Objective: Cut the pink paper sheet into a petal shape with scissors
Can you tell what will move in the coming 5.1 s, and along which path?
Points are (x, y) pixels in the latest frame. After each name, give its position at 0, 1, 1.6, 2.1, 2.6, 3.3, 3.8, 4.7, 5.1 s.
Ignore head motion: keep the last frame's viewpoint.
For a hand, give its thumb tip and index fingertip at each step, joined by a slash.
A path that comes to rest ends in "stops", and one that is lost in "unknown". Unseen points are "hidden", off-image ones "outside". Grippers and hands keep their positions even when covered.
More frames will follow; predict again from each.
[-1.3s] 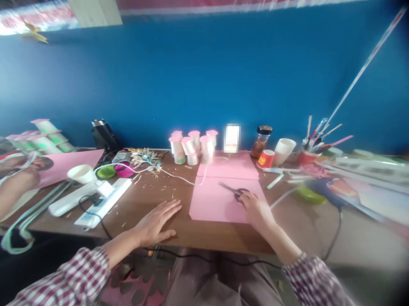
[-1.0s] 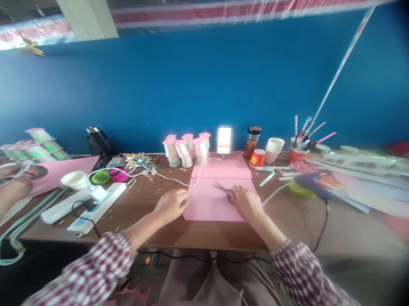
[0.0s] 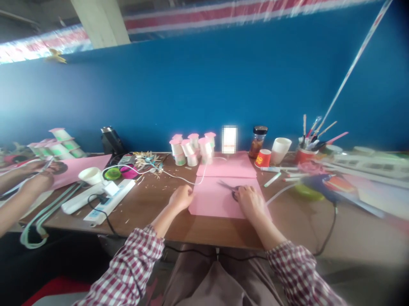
black-handled scissors: (233, 190) (232, 190) (231, 191) (241, 195) (256, 209) (239, 265) (236, 272) (244, 210) (237, 247)
large pink paper sheet: (221, 198) (222, 199) (221, 198) (219, 207) (212, 212) (208, 203) (197, 201) (205, 211) (204, 212)
left hand: (194, 194)/(192, 194) (201, 191)/(196, 192) (198, 193)/(195, 196) (192, 209)/(191, 210) (183, 217)/(183, 216) (177, 209)/(176, 210) (160, 211)/(160, 211) (171, 211)/(171, 218) (171, 210)/(171, 213)
right hand: (237, 192)/(239, 194) (237, 194)/(239, 195) (236, 195)/(238, 196) (242, 193)/(241, 199) (261, 212)/(255, 205) (244, 284)/(235, 268) (243, 301)/(233, 282) (243, 217)/(240, 204) (239, 258)/(231, 249)

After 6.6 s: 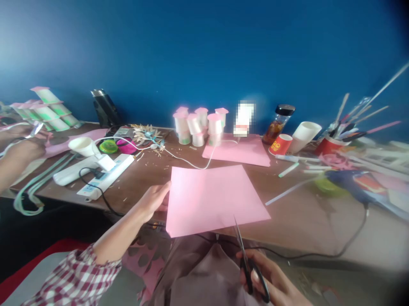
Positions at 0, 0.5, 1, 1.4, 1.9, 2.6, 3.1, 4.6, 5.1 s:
black-handled scissors: (245, 258) (247, 248) (244, 247) (242, 248) (243, 248) (248, 231) (261, 183) (256, 173) (256, 174)
large pink paper sheet: (214, 199) (213, 200) (211, 201) (211, 201) (211, 202) (212, 192) (227, 151) stops
left hand: (175, 183)/(177, 192) (181, 184)/(180, 188) (179, 186)/(178, 192) (179, 186)/(178, 192) (180, 186)/(178, 192) (181, 177)/(179, 184) (197, 140)/(196, 146) (204, 142)/(204, 145) (203, 142)/(203, 146)
right hand: (255, 270)/(241, 258) (253, 262)/(240, 253) (247, 257)/(236, 250) (248, 259)/(238, 251) (247, 258)/(238, 252) (247, 237)/(243, 237) (261, 185)/(257, 186) (254, 174)/(255, 180) (252, 176)/(253, 181)

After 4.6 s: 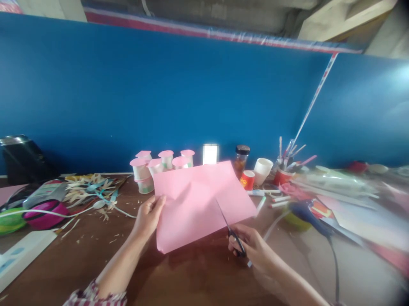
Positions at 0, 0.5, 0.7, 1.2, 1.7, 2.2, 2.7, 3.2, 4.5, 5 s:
black-handled scissors: (231, 232) (231, 232) (231, 232) (232, 232) (234, 232) (235, 230) (235, 229) (236, 227) (237, 223) (237, 222)
left hand: (167, 198)/(169, 198) (167, 198)/(169, 200) (167, 198)/(168, 200) (168, 199)/(169, 204) (171, 202)/(172, 206) (173, 202)/(174, 206) (174, 203)/(176, 203) (174, 204)/(176, 203) (174, 205)/(176, 208) (179, 209)/(179, 200)
right hand: (228, 237)/(231, 242) (228, 237)/(230, 243) (228, 236)/(231, 242) (230, 236)/(232, 245) (230, 233)/(227, 234) (229, 230)/(230, 239) (229, 228)/(230, 236) (231, 226)/(231, 234) (238, 226)/(230, 218) (237, 225)/(232, 219)

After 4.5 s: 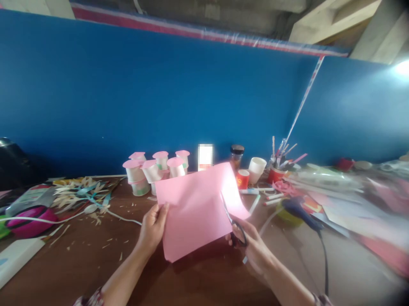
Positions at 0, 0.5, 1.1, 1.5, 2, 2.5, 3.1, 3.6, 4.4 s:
large pink paper sheet: (199, 209) (200, 203) (198, 208) (198, 210) (200, 208) (199, 208) (197, 214) (198, 225) (204, 229)
left hand: (169, 206)/(171, 210) (174, 211)/(174, 201) (175, 211)/(177, 210) (177, 210)/(181, 211) (179, 211)/(183, 210) (181, 211)/(183, 211) (180, 210)/(182, 211) (184, 213)/(186, 214) (188, 216)/(189, 214)

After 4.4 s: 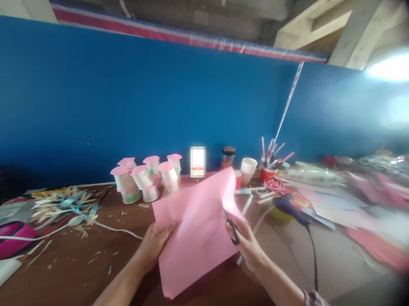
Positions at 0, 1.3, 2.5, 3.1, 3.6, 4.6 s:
black-handled scissors: (229, 224) (230, 223) (230, 230) stops
large pink paper sheet: (197, 233) (197, 234) (205, 249) (203, 251) (203, 249) (202, 253)
left hand: (181, 221)/(181, 219) (182, 223)/(182, 221) (201, 196)/(205, 197) (202, 200)/(202, 206) (203, 199)/(197, 207) (205, 202)/(196, 209)
right hand: (226, 224)/(223, 216) (227, 222)/(223, 216) (230, 235)/(217, 224) (229, 236)/(216, 226) stops

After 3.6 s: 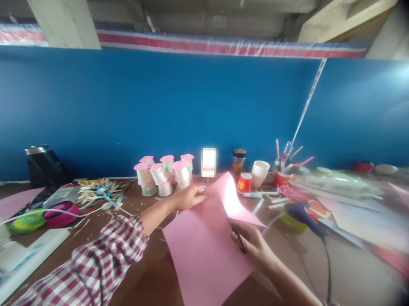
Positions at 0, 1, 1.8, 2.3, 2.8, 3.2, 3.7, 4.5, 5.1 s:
large pink paper sheet: (208, 242) (207, 245) (203, 248) (200, 249) (197, 251) (199, 252) (196, 254) (197, 254) (216, 286)
left hand: (210, 197)/(205, 203) (212, 199)/(203, 205) (210, 202)/(206, 208) (210, 203)/(205, 209) (208, 203)/(200, 208) (208, 206)/(202, 211) (208, 208)/(201, 211) (208, 210)/(198, 210) (189, 218)/(191, 210)
right hand: (231, 232)/(221, 222) (230, 232)/(221, 224) (229, 234)/(219, 224) (229, 235)/(223, 237) (227, 235)/(227, 242) (227, 235)/(222, 231) (226, 234)/(221, 228) (225, 233)/(220, 224) (230, 229)/(228, 221)

